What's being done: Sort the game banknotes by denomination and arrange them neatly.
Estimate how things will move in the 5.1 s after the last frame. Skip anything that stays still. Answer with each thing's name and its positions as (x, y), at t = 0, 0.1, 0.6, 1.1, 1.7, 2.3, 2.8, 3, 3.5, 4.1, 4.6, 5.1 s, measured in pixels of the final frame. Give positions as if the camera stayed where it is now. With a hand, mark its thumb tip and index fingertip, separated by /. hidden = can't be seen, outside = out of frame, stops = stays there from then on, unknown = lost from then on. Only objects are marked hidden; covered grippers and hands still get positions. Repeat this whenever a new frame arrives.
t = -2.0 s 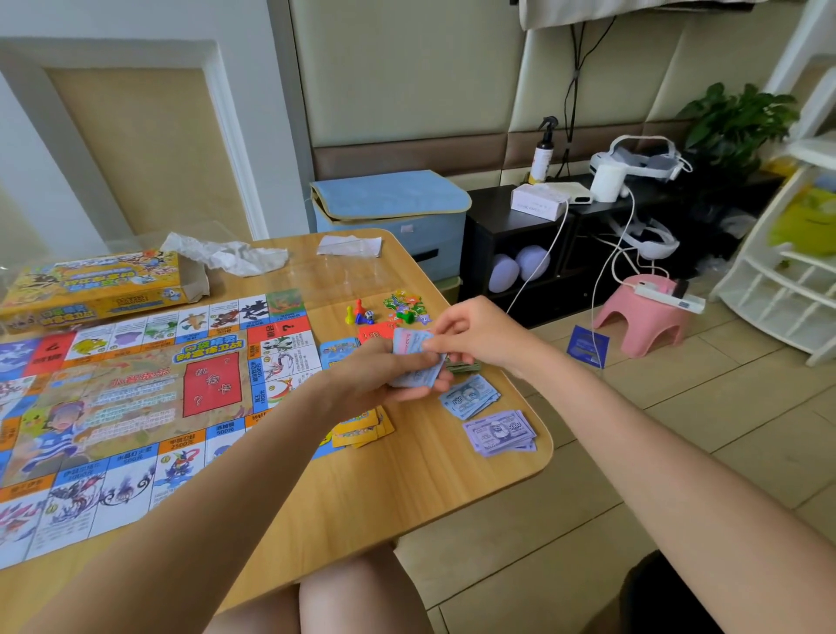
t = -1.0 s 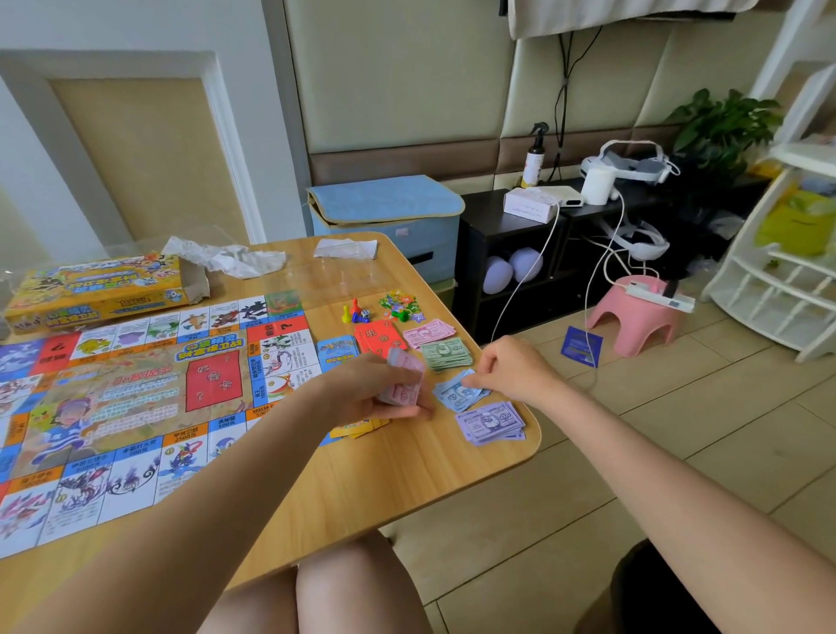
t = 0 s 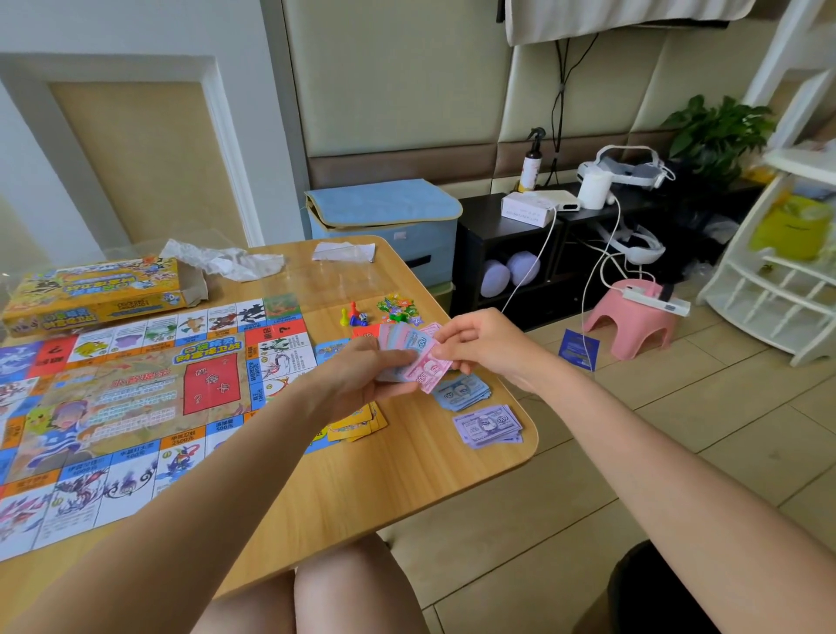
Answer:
stack of mixed banknotes: (402, 348) (389, 344) (374, 336) (387, 334) (408, 365) (398, 348) (375, 333) (357, 333) (373, 340) (394, 349) (416, 366) (371, 350)
pink banknote: (428, 365) (434, 347) (424, 335) hidden hidden hidden hidden hidden hidden hidden hidden hidden
blue banknote: hidden (395, 347) (382, 340) (401, 341) (461, 391) (460, 391) (460, 391) (460, 391) (460, 391) (460, 391) hidden hidden
pink banknote: hidden hidden hidden hidden (414, 371) (426, 361) (426, 317) (428, 311) (423, 333) (423, 333) (423, 333) hidden
blue banknote: hidden hidden hidden hidden hidden hidden (379, 334) (361, 335) (383, 345) (436, 357) (464, 392) (464, 392)
pink banknote: hidden hidden hidden hidden hidden hidden hidden hidden hidden (404, 354) (429, 378) (427, 329)
left hand: (415, 356)/(420, 353) (403, 348)/(403, 345) (386, 340)/(382, 340) (395, 327)/(397, 335) (420, 363)/(414, 367) (416, 351)/(420, 353) (382, 316)/(390, 325) (364, 317)/(371, 325) (388, 330)/(387, 334) (407, 354)/(407, 347) (430, 372)/(426, 369) (387, 342)/(393, 343)
right hand: (434, 355)/(433, 345) (443, 337)/(441, 328) (429, 327)/(432, 318) (407, 336)/(408, 328) (469, 386)/(475, 380) (434, 361)/(436, 349) (439, 312)/(443, 318) (437, 307)/(441, 315) (417, 293)/(436, 306) (450, 354)/(438, 340) (454, 357)/(460, 353) (447, 320)/(448, 314)

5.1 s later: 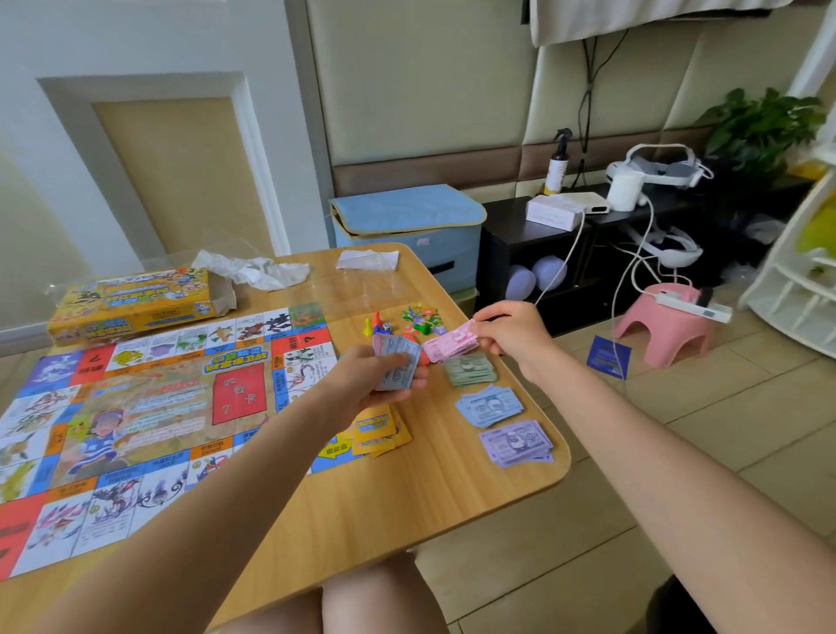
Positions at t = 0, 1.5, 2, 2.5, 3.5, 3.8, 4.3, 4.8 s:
stack of mixed banknotes: (396, 362) (420, 365) (439, 387) (425, 360) (398, 350) (394, 358) (424, 364) (450, 388)
blue banknote: (398, 363) (479, 378) (486, 405) stops
green banknote: hidden (425, 370) (442, 393) (451, 371) (469, 370) stops
pink banknote: hidden hidden hidden hidden (452, 330) (443, 345) (447, 346) (452, 348)
purple banknote: hidden hidden hidden hidden (401, 352) (398, 360) (431, 365) (505, 427)
left hand: (411, 355)/(417, 356) (438, 356)/(441, 362) (456, 385)/(449, 391) (439, 355)/(442, 364) (411, 347)/(420, 348) (407, 359)/(413, 356) (442, 371)/(445, 370) (468, 404)/(476, 407)
right hand: (473, 331)/(474, 324) (496, 374)/(504, 388) (499, 397)/(501, 386) (467, 358)/(470, 363) (468, 324)/(469, 320) (451, 338)/(454, 334) (440, 358)/(440, 346) (516, 419)/(515, 408)

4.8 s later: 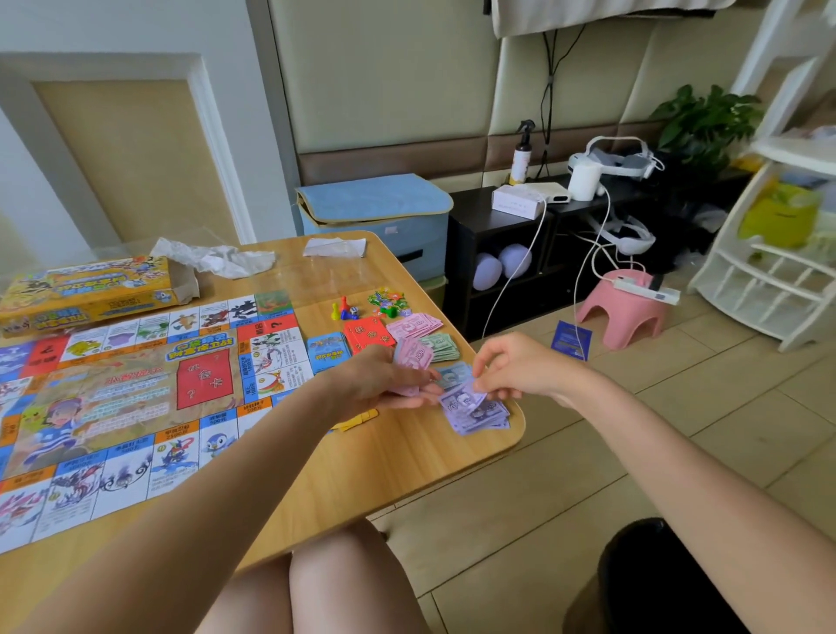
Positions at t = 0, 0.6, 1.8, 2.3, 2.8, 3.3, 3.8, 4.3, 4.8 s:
stack of mixed banknotes: (413, 363) (406, 345) (367, 318) (346, 324) (367, 331) (374, 338) (390, 340) (405, 364) (402, 349)
pink banknote: (414, 359) (418, 347) (401, 329) (411, 323) stops
green banknote: hidden hidden hidden (352, 327) (373, 337) (430, 349) stops
blue banknote: hidden hidden hidden hidden hidden (377, 342) (410, 361) (454, 379) (454, 379)
left hand: (430, 377)/(438, 380) (418, 350)/(427, 353) (384, 311)/(388, 322) (357, 313)/(363, 318) (379, 322)/(385, 329) (387, 330)/(395, 337) (409, 344)/(407, 355) (420, 354)/(432, 368) (415, 352)/(422, 363)
right hand: (475, 390)/(474, 380) (432, 345)/(435, 341) (408, 319)/(410, 313) (416, 315)/(429, 315) (378, 308)/(383, 313) (438, 344)/(442, 335) (418, 345)/(412, 335) (448, 348)/(454, 345) (425, 350)/(423, 343)

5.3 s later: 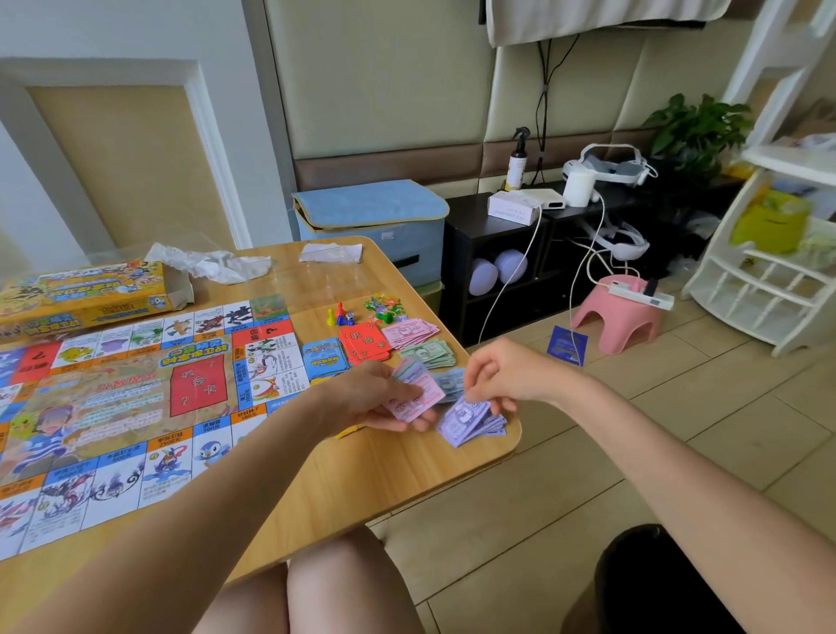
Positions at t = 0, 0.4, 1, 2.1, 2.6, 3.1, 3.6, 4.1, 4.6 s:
stack of mixed banknotes: (413, 390) (420, 397) (402, 367) (377, 345) (376, 333) (337, 315) (364, 322) (378, 329) (419, 379)
pink banknote: (417, 395) (423, 403) (405, 374) (385, 349) (389, 337) (408, 335) stops
purple banknote: hidden hidden hidden hidden hidden (343, 318) (373, 326) (399, 336) (470, 422)
left hand: (422, 394)/(426, 402) (428, 404)/(428, 408) (409, 376)/(405, 376) (384, 347)/(376, 347) (387, 334)/(381, 339) (345, 310)/(351, 320) (382, 324)/(383, 333) (389, 333)/(400, 336) (432, 388)/(438, 390)
right hand: (465, 405)/(470, 398) (480, 439)/(456, 401) (467, 388)/(463, 367) (435, 356)/(422, 330) (398, 326)/(403, 323) (413, 322)/(422, 326) (380, 320)/(386, 329) (406, 329)/(411, 332) (472, 419)/(472, 402)

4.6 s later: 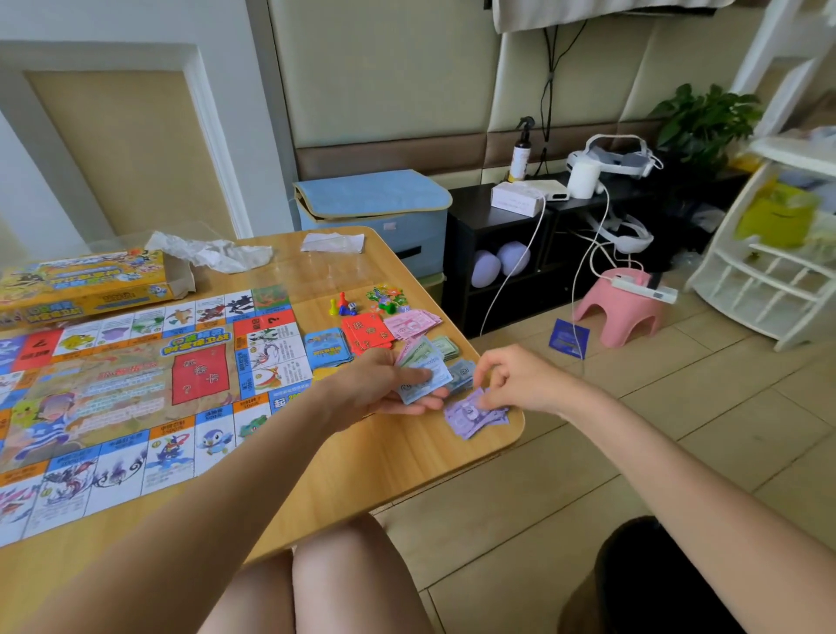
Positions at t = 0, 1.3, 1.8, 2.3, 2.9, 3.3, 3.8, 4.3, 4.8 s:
stack of mixed banknotes: (422, 369) (400, 337) (378, 325) (359, 325) (376, 334) (395, 348) (416, 371) (388, 346) (412, 337)
blue banknote: (426, 379) (454, 380) (454, 380) (454, 380) (454, 380) (454, 380) (454, 380) hidden hidden
green banknotes: hidden (406, 339) (405, 349) (425, 341) (436, 352) stops
purple banknote: hidden hidden hidden (361, 328) (381, 335) (435, 361) (469, 417) stops
blue banknote: hidden hidden hidden hidden hidden (397, 350) (420, 374) (433, 353) (453, 380)
pink banknote: hidden hidden hidden hidden hidden hidden hidden (389, 345) (412, 337)
left hand: (435, 378)/(441, 380) (406, 323)/(420, 342) (398, 335)/(396, 332) (365, 312)/(373, 324) (389, 318)/(398, 332) (406, 336)/(411, 346) (431, 369)/(433, 373) (404, 330)/(411, 348) (426, 361)/(434, 370)
right hand: (475, 410)/(475, 393) (414, 344)/(419, 342) (415, 334)/(415, 333) (431, 325)/(439, 331) (389, 333)/(391, 325) (440, 352)/(442, 344) (473, 406)/(481, 395) (442, 352)/(442, 338) (434, 333)/(438, 330)

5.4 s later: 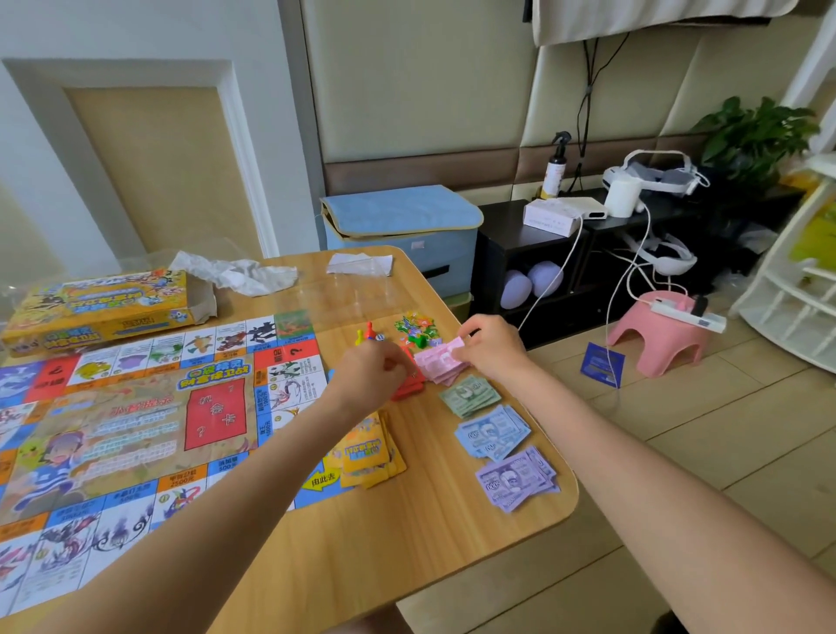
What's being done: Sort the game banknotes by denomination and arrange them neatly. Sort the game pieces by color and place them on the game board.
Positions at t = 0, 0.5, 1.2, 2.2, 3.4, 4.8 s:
green pawn: (421, 340) (421, 340) (386, 301) hidden (366, 328) (366, 328)
bunch of small colorful game pieces: (417, 329) (417, 329) (417, 329) (410, 324) (420, 324) (396, 335)
left hand: (390, 364)/(412, 368) (373, 342)/(396, 344) (366, 331)/(385, 322) (370, 324)/(393, 320) (418, 396)/(418, 347) (339, 324)/(330, 329)
right hand: (457, 356)/(456, 340) (438, 327)/(434, 324) (385, 310)/(383, 306) (395, 344)/(391, 319) (412, 334)/(406, 322) (399, 315)/(394, 315)

